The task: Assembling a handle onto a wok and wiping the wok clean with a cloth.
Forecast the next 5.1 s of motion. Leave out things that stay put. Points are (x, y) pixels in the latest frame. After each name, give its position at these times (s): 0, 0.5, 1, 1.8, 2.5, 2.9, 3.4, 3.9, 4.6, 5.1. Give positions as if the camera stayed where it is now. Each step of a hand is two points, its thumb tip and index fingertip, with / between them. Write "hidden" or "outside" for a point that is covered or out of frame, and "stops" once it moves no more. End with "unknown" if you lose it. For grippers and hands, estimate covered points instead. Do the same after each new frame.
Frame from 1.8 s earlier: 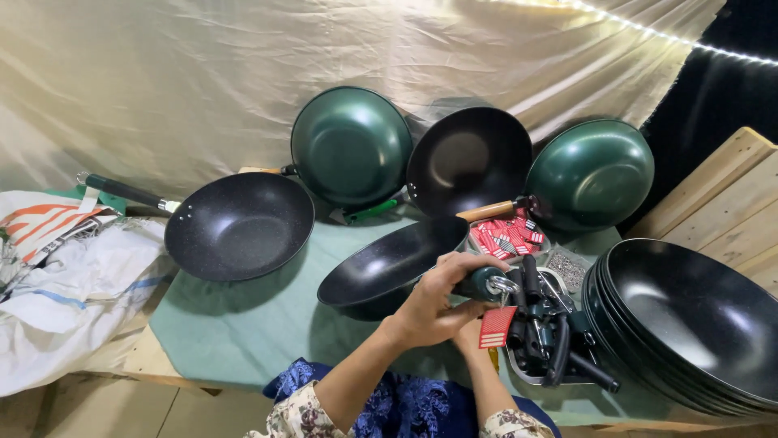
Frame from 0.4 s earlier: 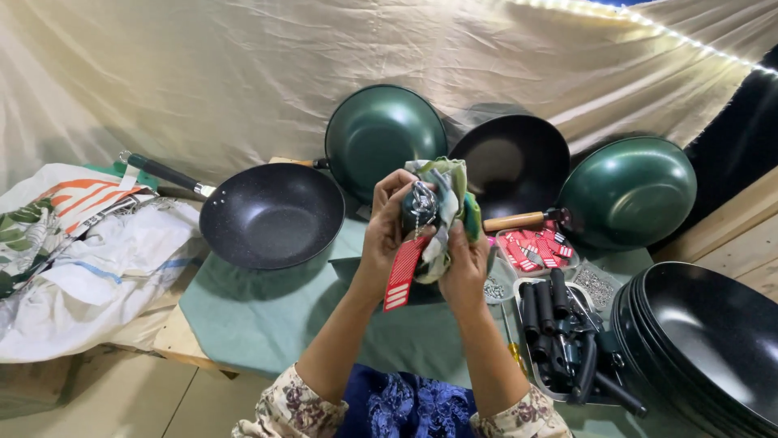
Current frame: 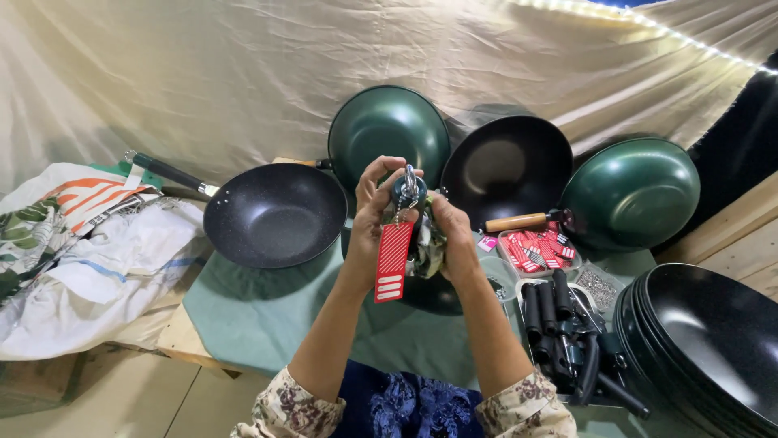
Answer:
green wok with black handle and red tag: (416, 274) (421, 273) (418, 271) (414, 264) (429, 235) (424, 229) (433, 230) (436, 234) (425, 232) (426, 241)
green and white patterned cloth: (427, 237) (421, 240) (429, 209) (431, 215) (490, 154) (465, 201) (471, 196) (483, 188) (452, 235) (458, 250)
left hand: (420, 212)/(416, 170) (437, 224)/(423, 181) (436, 221)/(419, 185) (457, 209)/(440, 168) (502, 143)/(499, 116) (511, 140)/(503, 113) (505, 149)/(500, 119) (498, 151)/(495, 118) (498, 187)/(490, 139) (469, 223)/(453, 213)
right hand: (437, 198)/(414, 190) (429, 223)/(424, 213) (399, 262)/(427, 226) (404, 226)/(456, 197) (464, 155)/(513, 126) (444, 192)/(477, 170) (462, 184)/(475, 172) (471, 172)/(481, 163) (459, 226)/(454, 214) (442, 233)/(450, 235)

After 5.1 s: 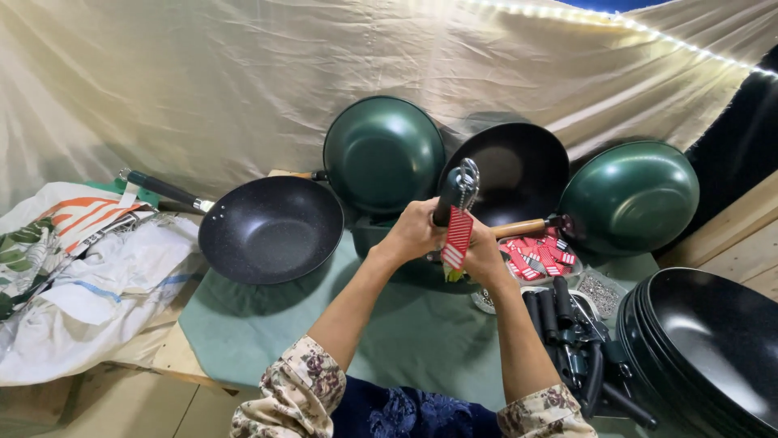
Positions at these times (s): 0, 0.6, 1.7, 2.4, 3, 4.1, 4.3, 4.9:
green wok with black handle and red tag: (419, 252) (415, 265) (397, 265) (399, 259) (393, 252) (409, 259) (407, 260) (405, 254)
green and white patterned cloth: (452, 260) (457, 219) (408, 217) (400, 217) (418, 261) (400, 216) (437, 206) (472, 219)
left hand: (462, 233)/(446, 223) (380, 202)/(388, 201) (317, 240)/(326, 240) (329, 235)/(348, 236) (303, 258)/(324, 255) (310, 260)/(331, 256) (310, 265)/(331, 259) (309, 255)/(329, 251)
right hand: (435, 244)/(444, 245) (450, 218)/(456, 191) (363, 204)/(375, 207) (363, 225)/(363, 205) (403, 272)/(409, 246) (373, 227)/(372, 214) (421, 204)/(424, 190) (477, 209)/(476, 199)

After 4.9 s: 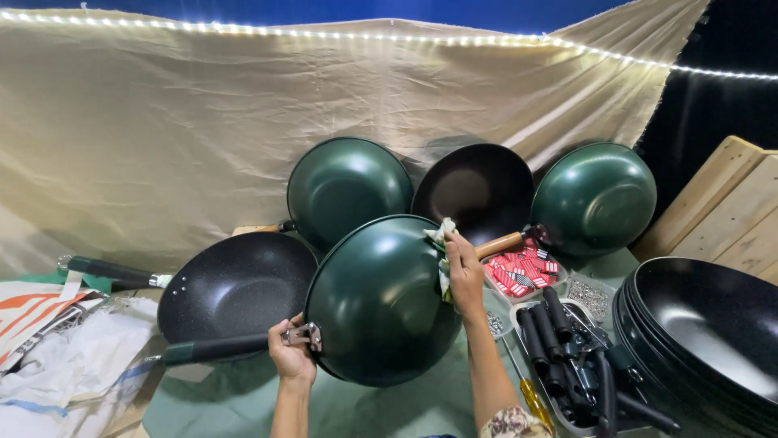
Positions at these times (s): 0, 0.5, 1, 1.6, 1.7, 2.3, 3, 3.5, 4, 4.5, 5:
green wok with black handle and red tag: (384, 301) (394, 295) (393, 293) (396, 289) (397, 291) (385, 292) (380, 296) (377, 300) (380, 304) stops
green and white patterned cloth: (446, 255) (467, 330) (410, 277) (371, 342) (374, 319) (407, 327) (413, 332) (422, 323) (430, 315) (408, 236) (387, 269)
left hand: (282, 323)/(304, 313) (288, 294)/(310, 291) (294, 283)/(317, 282) (297, 279)/(319, 278) (298, 279)/(320, 278) (289, 281)/(311, 280) (308, 283)/(314, 285) (298, 289)/(306, 288) (295, 290)/(304, 288) (303, 293)/(314, 290) (300, 293)/(315, 290)
right hand: (450, 246)/(446, 235) (486, 313)/(481, 302) (386, 289)/(388, 266) (362, 373)/(342, 367) (355, 356)/(339, 339) (392, 363)/(379, 339) (392, 346)/(402, 320) (407, 330)/(418, 306) (412, 321)/(422, 299) (392, 227)/(390, 222) (375, 281)/(367, 262)

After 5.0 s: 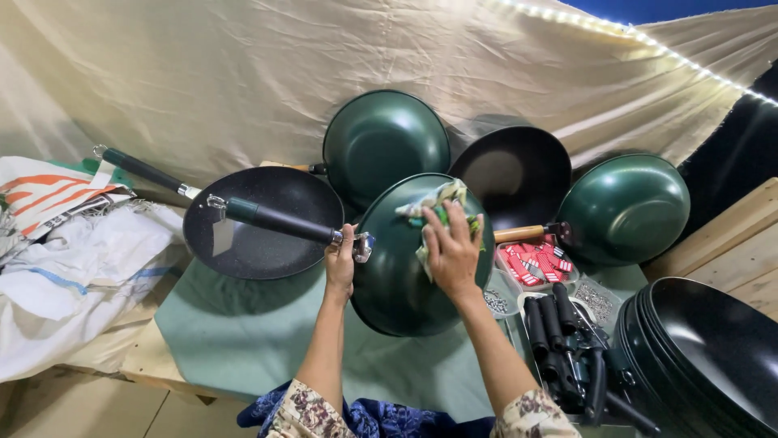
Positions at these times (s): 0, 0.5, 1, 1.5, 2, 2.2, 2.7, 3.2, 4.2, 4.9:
green and white patterned cloth: (441, 219) (397, 257) (438, 249) (432, 318) (503, 263) (491, 208) (449, 226) (431, 274) (395, 240) (420, 233)
right hand: (426, 228)/(423, 208) (373, 283)/(366, 269) (418, 253)/(424, 232) (424, 321)/(445, 308) (514, 244)/(500, 250) (484, 199)/(486, 199) (420, 240)/(424, 217) (398, 290)/(406, 268) (367, 262)/(361, 241) (390, 249)/(397, 224)

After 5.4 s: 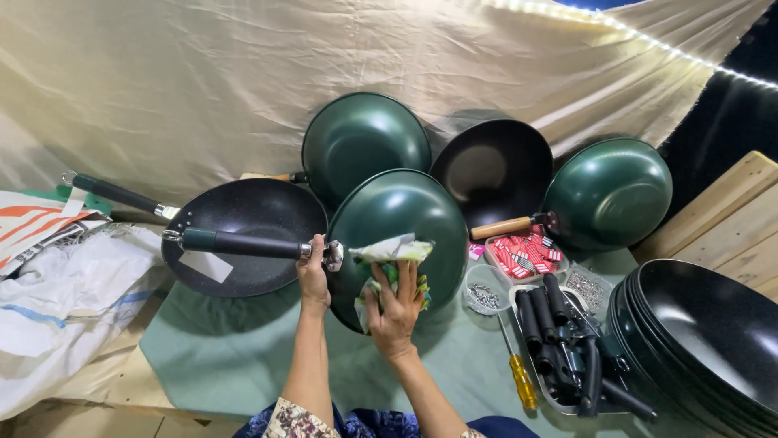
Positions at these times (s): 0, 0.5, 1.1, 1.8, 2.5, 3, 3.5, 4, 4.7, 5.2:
green wok with black handle and red tag: (396, 251) (393, 250) (401, 247) (408, 251) (420, 256) (408, 253) (407, 257) (409, 259) (405, 254) (406, 252)
green and white patterned cloth: (393, 270) (405, 308) (473, 249) (480, 262) (383, 223) (435, 192) (491, 249) (488, 273) (452, 257) (379, 226)
left hand: (317, 240)/(326, 238) (315, 239)/(324, 237) (328, 241)/(337, 239) (336, 243)/(347, 245) (344, 246)/(356, 252) (330, 241)/(335, 249) (312, 240)/(319, 256) (316, 246)/(323, 260) stops
right hand: (367, 290)/(373, 266) (378, 321)/(396, 299) (475, 232)/(468, 239) (484, 246)/(472, 251) (348, 232)/(359, 226) (410, 179)/(416, 172) (495, 226)/(487, 226) (501, 247)/(493, 251) (423, 278)/(435, 256) (366, 262)/(360, 246)

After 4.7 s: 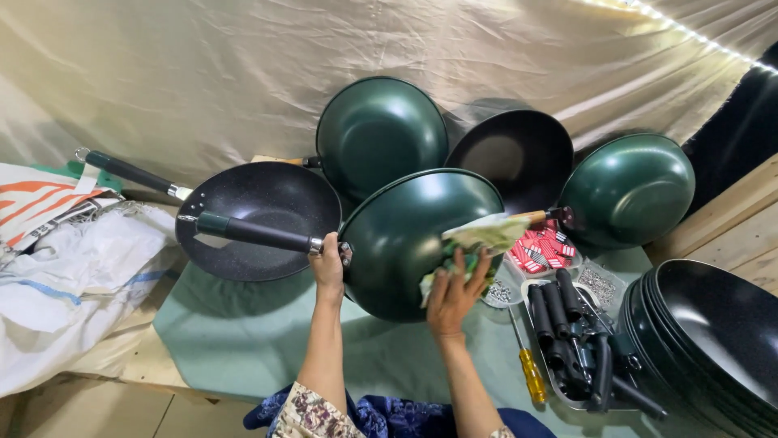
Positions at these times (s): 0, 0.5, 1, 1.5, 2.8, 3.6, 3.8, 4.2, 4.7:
green wok with black handle and red tag: (421, 245) (422, 242) (431, 254) (416, 306) (416, 270) (434, 260) (437, 264) (436, 260) (433, 257)
green and white patterned cloth: (472, 249) (399, 215) (442, 203) (452, 322) (403, 352) (466, 243) (444, 213) (410, 240) (425, 295)
left hand: (332, 232)/(339, 244) (335, 232)/(343, 248) (342, 237)/(349, 250) (351, 251)/(351, 267) (357, 316)/(355, 306) (373, 296)/(368, 289) (374, 297)/(369, 294) stops
right hand: (440, 270)/(454, 248) (383, 251)/(378, 234) (416, 209)/(420, 186) (425, 299)/(445, 299) (406, 370)/(407, 349) (482, 225)/(477, 222) (450, 198)/(448, 203) (384, 272)/(379, 249) (442, 266)/(433, 266)

